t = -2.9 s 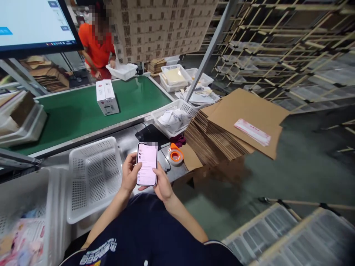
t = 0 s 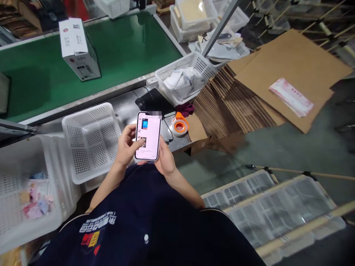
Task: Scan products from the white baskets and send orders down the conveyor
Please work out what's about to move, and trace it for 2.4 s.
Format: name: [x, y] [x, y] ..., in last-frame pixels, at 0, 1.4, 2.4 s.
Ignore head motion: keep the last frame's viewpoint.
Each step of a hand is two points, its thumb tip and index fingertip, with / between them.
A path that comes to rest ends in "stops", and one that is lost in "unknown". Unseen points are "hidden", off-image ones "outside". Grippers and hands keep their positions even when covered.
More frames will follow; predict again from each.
left hand: [147, 139]/[141, 127] [145, 140]/[141, 128] [127, 136]/[138, 129]

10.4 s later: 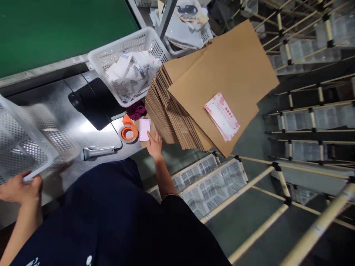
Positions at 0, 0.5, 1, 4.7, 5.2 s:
smartphone: [145, 129] [145, 129] [144, 127] hidden [98, 157]
white perforated plastic basket: [19, 148] [13, 144] [10, 145] [8, 163] [8, 163]
gray handheld barcode scanner: [95, 152] [95, 152] [95, 152] [82, 160] [72, 167]
right hand: [150, 143]/[147, 134] [145, 145]/[147, 136] [140, 133]/[151, 127] [87, 161]/[76, 155] [75, 170]/[67, 167]

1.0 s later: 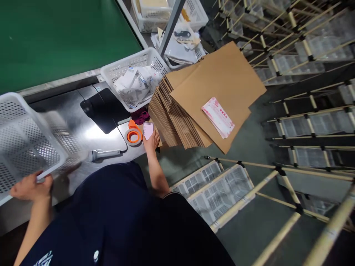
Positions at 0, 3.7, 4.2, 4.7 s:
smartphone: [148, 131] hidden [111, 151] [111, 151]
white perforated plastic basket: [27, 146] [26, 160] stops
gray handheld barcode scanner: [103, 154] [89, 162] [80, 167] [58, 177]
clear plastic product packets: hidden hidden outside [13, 179]
right hand: [144, 136]/[155, 131] [94, 162]/[83, 157] [84, 170]/[76, 167] [51, 185]/[37, 179]

